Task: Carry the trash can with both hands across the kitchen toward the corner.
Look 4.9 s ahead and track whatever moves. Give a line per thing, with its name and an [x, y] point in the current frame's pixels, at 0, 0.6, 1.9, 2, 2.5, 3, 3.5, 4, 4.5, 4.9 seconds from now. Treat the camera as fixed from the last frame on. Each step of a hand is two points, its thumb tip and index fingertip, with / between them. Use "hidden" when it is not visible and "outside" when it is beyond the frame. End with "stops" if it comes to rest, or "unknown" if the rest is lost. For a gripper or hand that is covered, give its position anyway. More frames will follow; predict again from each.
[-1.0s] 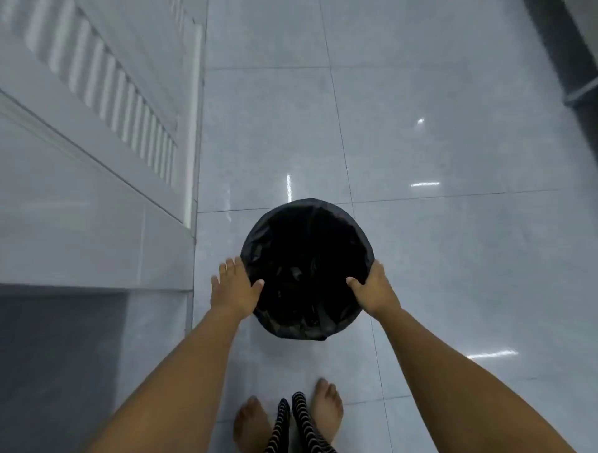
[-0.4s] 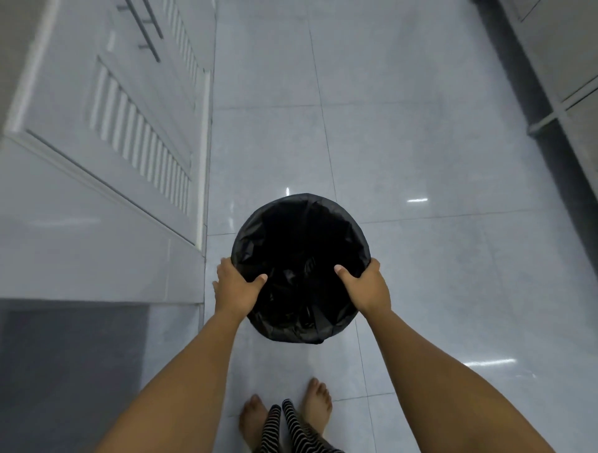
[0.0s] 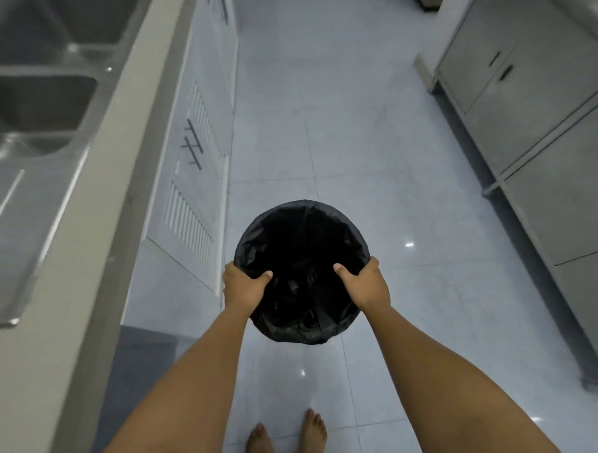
black trash can with black bag liner: [302, 271] [298, 203] [304, 28] [305, 22] outside outside outside outside outside outside
left hand: [275, 269]/[247, 263] [268, 190]/[234, 195] [286, 17]/[264, 29] [286, 9]/[266, 22] outside outside outside outside outside outside
right hand: [335, 262]/[361, 261] [332, 179]/[363, 184] [328, 9]/[347, 24] [326, 2]/[345, 17] outside outside outside outside outside outside

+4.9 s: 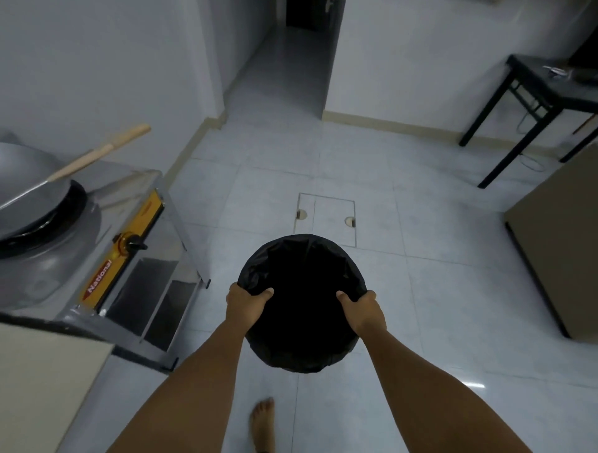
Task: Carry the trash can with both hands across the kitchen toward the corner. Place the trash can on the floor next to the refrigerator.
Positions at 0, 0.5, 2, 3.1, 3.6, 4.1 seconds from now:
black trash can with black bag liner: [302, 303] [298, 209] [202, 176] [208, 210] [183, 209] [169, 207]
left hand: [276, 286]/[246, 286] [278, 199]/[254, 207] [194, 177]/[186, 201] [215, 215]/[203, 233] [191, 216]/[176, 231] [173, 217]/[158, 230]
right hand: [340, 290]/[362, 297] [326, 194]/[343, 202] [204, 158]/[213, 158] [223, 205]/[223, 197] [197, 203]/[197, 193] [180, 198]/[179, 190]

